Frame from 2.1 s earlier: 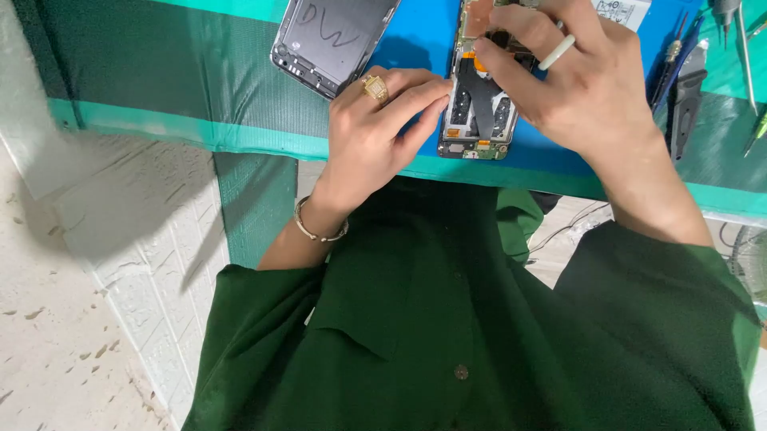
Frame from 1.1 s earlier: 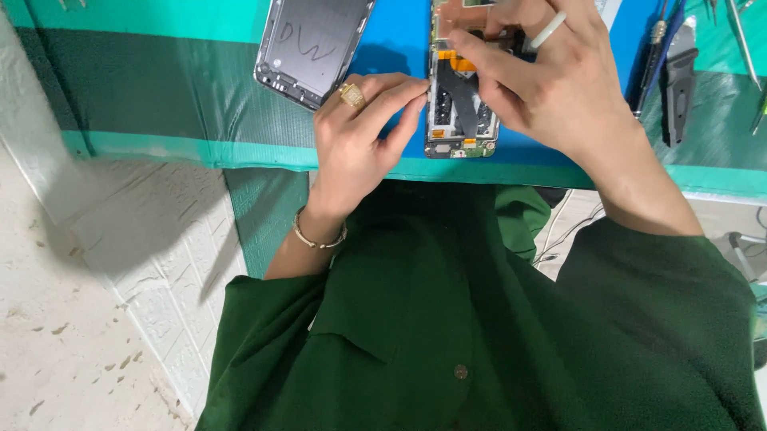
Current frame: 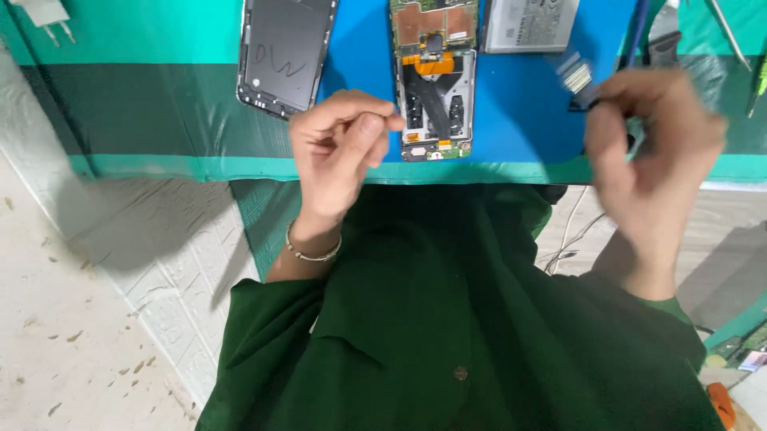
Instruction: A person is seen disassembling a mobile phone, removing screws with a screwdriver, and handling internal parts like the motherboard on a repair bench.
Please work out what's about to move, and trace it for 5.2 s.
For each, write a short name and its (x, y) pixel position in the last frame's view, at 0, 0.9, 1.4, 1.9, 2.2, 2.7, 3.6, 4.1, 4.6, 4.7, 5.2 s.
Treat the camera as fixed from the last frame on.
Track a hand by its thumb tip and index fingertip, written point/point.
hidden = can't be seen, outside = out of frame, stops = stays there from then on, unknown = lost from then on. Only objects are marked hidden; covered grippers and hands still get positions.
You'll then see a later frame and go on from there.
black precision screwdriver: (599, 108) (484, 167) (481, 172) (497, 165) (502, 170) (505, 161) (474, 74) (471, 41) (495, 35) (494, 35) (442, 53)
left hand: (372, 121)/(388, 109) (400, 145)/(417, 136) (408, 147)/(421, 137) (425, 158)/(426, 137) (418, 159)/(418, 139) (418, 158)/(417, 146) (422, 103)/(395, 58) (419, 97)/(389, 56) (428, 97)/(401, 51) stops
right hand: (603, 106)/(604, 93) (473, 181)/(474, 143) (470, 182)/(480, 145) (479, 172)/(477, 145) (480, 179)/(482, 152) (494, 170)/(498, 155) (463, 89)/(477, 53) (469, 40)/(479, 30) (487, 44)/(493, 20) (487, 44)/(493, 20) (425, 70)/(438, 36)

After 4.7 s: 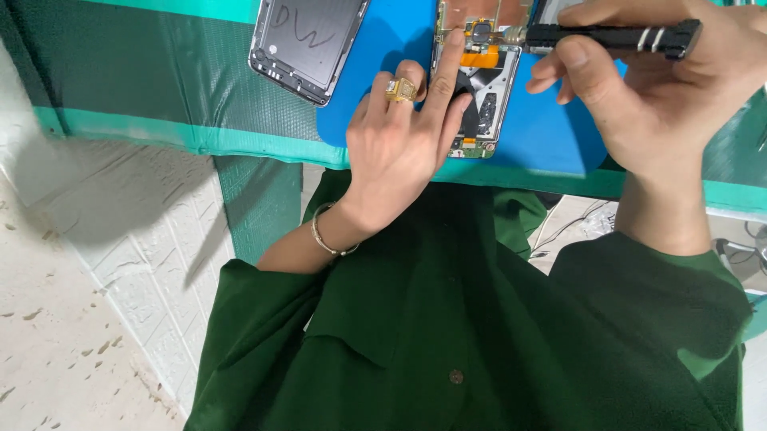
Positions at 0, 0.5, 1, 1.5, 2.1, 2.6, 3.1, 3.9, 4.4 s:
black precision screwdriver: (587, 36) (519, 46) (519, 36) outside (631, 14) (603, 19) (629, 21) (624, 24) (566, 20)
opened phone with exposed motherboard: (478, 67) (473, 66) (469, 67) (475, 63) (494, 61) stops
left hand: (471, 92)/(457, 39) (471, 89)/(454, 41) (467, 90)/(452, 40) (395, 56)/(456, 15) (425, 28)/(465, 23) (455, 30)/(456, 43) (465, 19)/(468, 21) (411, 37)/(472, 16) (460, 32)/(470, 12)
right hand: (569, 45)/(578, 18) (488, 63)/(506, 26) (492, 54)/(508, 15) (611, 9)/outside (618, 26)/outside (633, 20)/(624, 10) (622, 34)/outside (622, 33)/outside (594, 20)/(577, 6)

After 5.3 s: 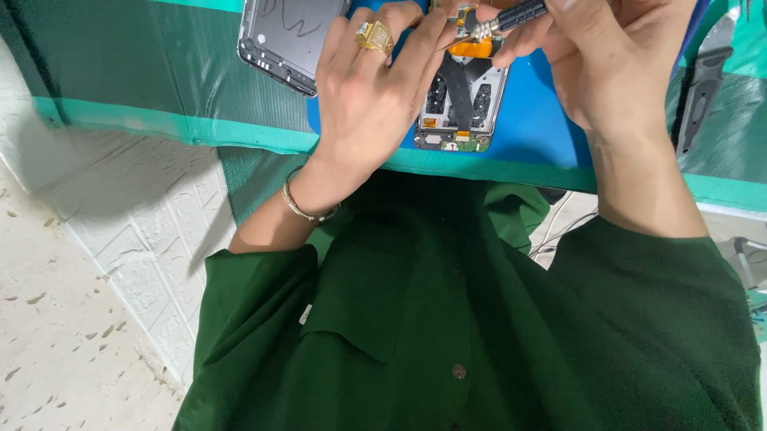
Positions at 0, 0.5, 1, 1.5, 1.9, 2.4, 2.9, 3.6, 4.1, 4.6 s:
black precision screwdriver: (530, 11) (528, 13) (531, 11) (535, 8) (540, 10) (509, 54) (514, 53) (506, 54) (522, 49) (529, 55)
opened phone with exposed motherboard: (467, 57) (465, 59) (467, 61) (466, 60) (465, 59) (452, 62) stops
left hand: (446, 26)/(443, 3) (450, 24)/(438, 18) (457, 57)/(449, 17) (466, 66)/(449, 16) (447, 81)/(431, 34) (422, 76)/(416, 64) (422, 81)/(414, 51) (422, 84)/(411, 69) (437, 89)/(424, 55) (434, 89)/(439, 75)

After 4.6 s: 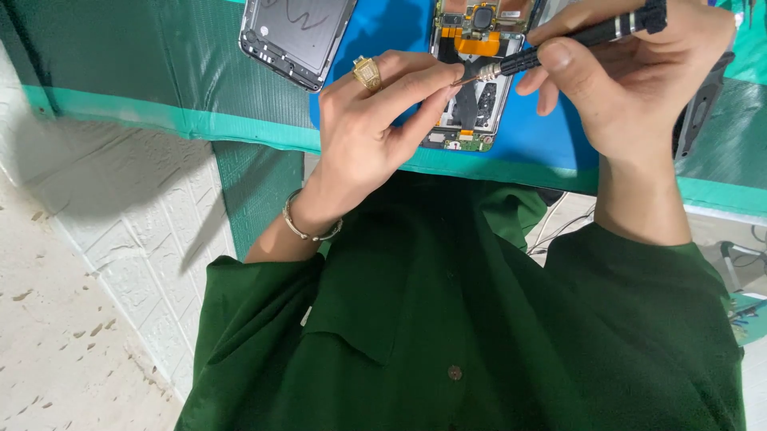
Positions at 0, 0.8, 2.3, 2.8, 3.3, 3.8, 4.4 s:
black precision screwdriver: (549, 50) (536, 76) (533, 79) (566, 58) (582, 28) (572, 19) (613, 6)
left hand: (450, 83)/(456, 69) (445, 77)/(448, 69) (428, 101)/(434, 87) (435, 99)/(416, 42) (471, 77)/(450, 22) stops
right hand: (557, 46)/(551, 38) (520, 88)/(529, 61) (511, 86)/(521, 69) (563, 51)/(566, 44) (567, 29)/(582, 15) (551, 25)/(576, 1) (587, 12)/outside

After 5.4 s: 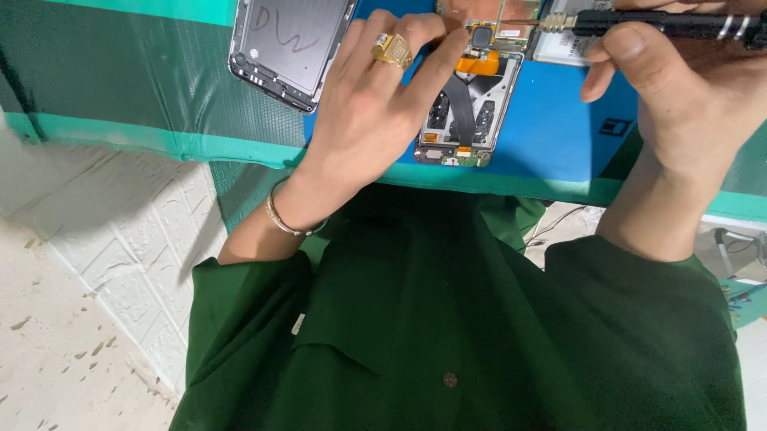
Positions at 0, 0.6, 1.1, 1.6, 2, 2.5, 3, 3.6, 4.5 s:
black precision screwdriver: (641, 23) (640, 29) (635, 30) (622, 30) (549, 29) (521, 35) (514, 28) (491, 33) (468, 47)
opened phone with exposed motherboard: (475, 72) (472, 73) (467, 73) (475, 63) (478, 51) (480, 41) (481, 42) (480, 50) (462, 74)
left hand: (412, 41)/(456, 27) (425, 42)/(457, 25) (453, 38)/(440, 37) (477, 77)/(449, 33) (480, 74)/(459, 27) (469, 60)/(460, 21) (468, 63)/(459, 27) (473, 64)/(460, 27) (466, 81)/(440, 47)
right hand: (621, 35)/(651, 8) (622, 43)/(653, 12) (621, 51)/(635, 14) (613, 51)/(629, 9) (521, 33)/(549, 3) (485, 39)/(516, 8) (479, 31)/(508, 7) (453, 50)/(481, 13) (452, 57)/(492, 35)

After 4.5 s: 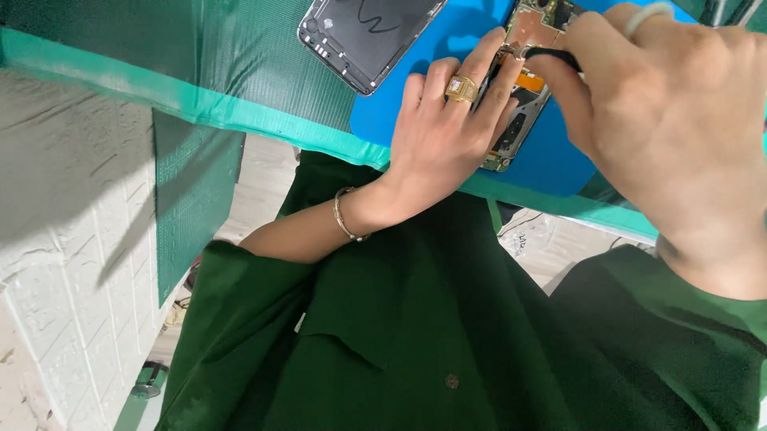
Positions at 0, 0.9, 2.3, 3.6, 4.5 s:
black precision screwdriver: (549, 56) (548, 54) (540, 62) (530, 57) (735, 83)
grey phone back cover: (373, 18) (373, 18) (373, 18) (373, 18) outside
opened phone with exposed motherboard: (524, 81) (524, 94) (519, 86) (512, 98) (512, 82)
left hand: (518, 90)/(514, 54) (536, 96)/(539, 61) (519, 101)/(519, 65) (518, 96)/(522, 63) (427, 29)/outside
right hand: (530, 63)/(573, 50) (550, 46)/(588, 45) (560, 46)/(587, 28) (588, 17)/(595, 58) (709, 70)/outside

